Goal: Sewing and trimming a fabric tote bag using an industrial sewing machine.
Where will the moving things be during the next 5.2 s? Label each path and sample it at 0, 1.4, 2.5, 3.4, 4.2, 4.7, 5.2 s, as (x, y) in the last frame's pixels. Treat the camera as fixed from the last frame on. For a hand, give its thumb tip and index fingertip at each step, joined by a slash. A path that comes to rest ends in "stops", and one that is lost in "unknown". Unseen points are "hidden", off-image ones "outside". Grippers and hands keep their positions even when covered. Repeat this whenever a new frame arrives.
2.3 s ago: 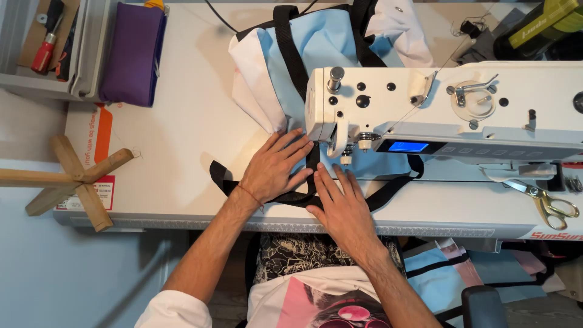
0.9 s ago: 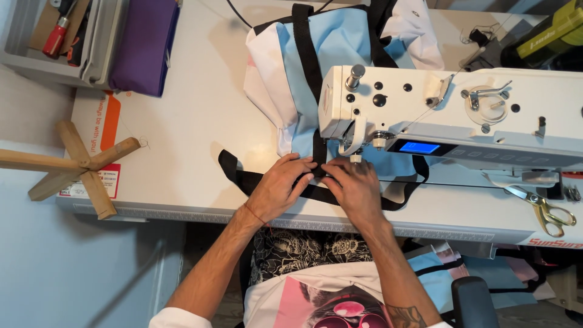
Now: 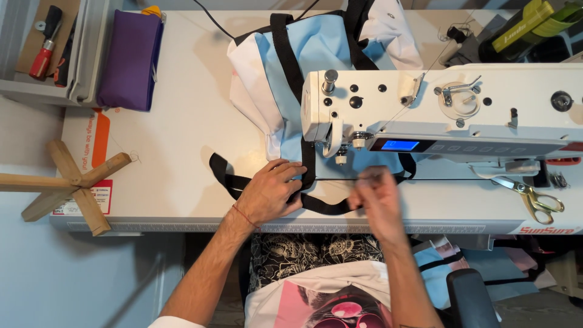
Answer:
gold-handled scissors: (526, 190) (517, 185) (366, 194) (389, 206) (380, 218) (362, 199) (358, 198)
left hand: (299, 196)/(295, 187) (329, 175)/(325, 170) (321, 167)/(320, 165) (329, 235)/(329, 228) (313, 194)/(305, 194) (314, 204)/(309, 199) (332, 204)/(304, 197)
right hand: (360, 181)/(360, 181) (528, 205)/(540, 190) (377, 223)/(379, 191) (393, 239)/(402, 205) (394, 249)/(396, 218) (376, 229)/(374, 195) (377, 226)/(376, 193)

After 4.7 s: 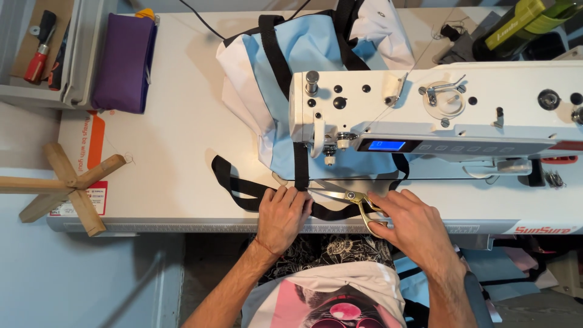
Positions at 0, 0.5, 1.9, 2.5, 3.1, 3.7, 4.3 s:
gold-handled scissors: (355, 197) (346, 195) (340, 195) (327, 196) (478, 204) (443, 202) (443, 202)
left hand: (309, 202)/(304, 197) (326, 202)/(299, 195) (314, 192)/(308, 187) (316, 193)/(309, 189) (58, 164)/(47, 155) (301, 182)/(293, 158) (295, 183)/(292, 154)
right hand: (371, 226)/(369, 192) (371, 223)/(371, 190) (359, 222)/(364, 192) (349, 221)/(352, 194) (493, 233)/(499, 208) (393, 218)/(398, 201) (297, 212)/(300, 184)

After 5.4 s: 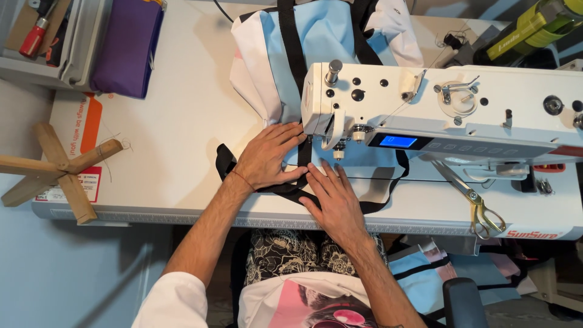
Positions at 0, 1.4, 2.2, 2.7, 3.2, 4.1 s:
blue, white and pink tote bag with black straps: (321, 58) (323, 54) (320, 50) (319, 50) (322, 46) (320, 45)
left hand: (304, 170)/(302, 137) (307, 163)/(297, 133) (308, 154)/(302, 121) (307, 151)/(302, 119) stops
right hand: (301, 201)/(309, 175) (433, 204)/(464, 181) (429, 200)/(471, 174) (428, 201)/(470, 173) (426, 202)/(464, 176) (436, 189)/(450, 183)

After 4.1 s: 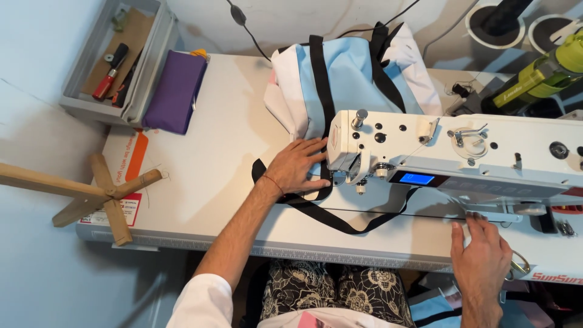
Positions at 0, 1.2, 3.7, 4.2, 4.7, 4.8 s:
blue, white and pink tote bag with black straps: (344, 93) (345, 94) (323, 105) (273, 120) (276, 118) (278, 118)
gold-handled scissors: (510, 257) (510, 257) (510, 257) (481, 235) (489, 241) (494, 246)
left hand: (329, 184)/(327, 153) (330, 184)/(329, 151) (322, 192)/(317, 157) (311, 186)/(287, 158) (313, 182)/(313, 167) (315, 180)/(311, 166)
right hand: (455, 227)/(469, 222) (469, 238)/(503, 218) unknown

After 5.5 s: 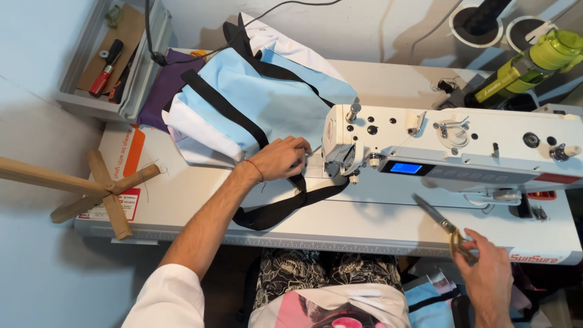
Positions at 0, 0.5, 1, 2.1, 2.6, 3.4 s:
gold-handled scissors: (449, 227) (341, 206) (317, 185) (407, 221) (422, 206) (414, 204)
left hand: (299, 165)/(296, 165) (303, 161)/(298, 161) (302, 165)/(299, 165) (315, 143)/(321, 133) (287, 175)/(290, 166) (285, 170)/(301, 154)
right hand: (457, 257)/(466, 230) (347, 237)/(353, 208) (324, 213)/(328, 188) (406, 249)/(415, 224) (419, 229)/(431, 211) (294, 206)/(314, 177)

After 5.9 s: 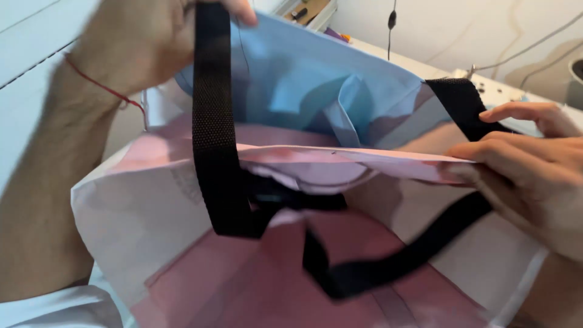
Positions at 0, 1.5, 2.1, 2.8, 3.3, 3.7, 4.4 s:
blue, white and pink tote bag with black straps: (310, 182) (390, 291) (404, 292) (395, 252) (405, 225) stops
gold-handled scissors: (483, 180) (483, 180) (483, 180) (483, 182) (568, 211) (545, 217) (495, 230)
right hand: (453, 167)/(452, 152) (469, 283)/(474, 275) (489, 268)/(499, 269) (479, 202)/(482, 197) (564, 232)/(582, 205) unknown

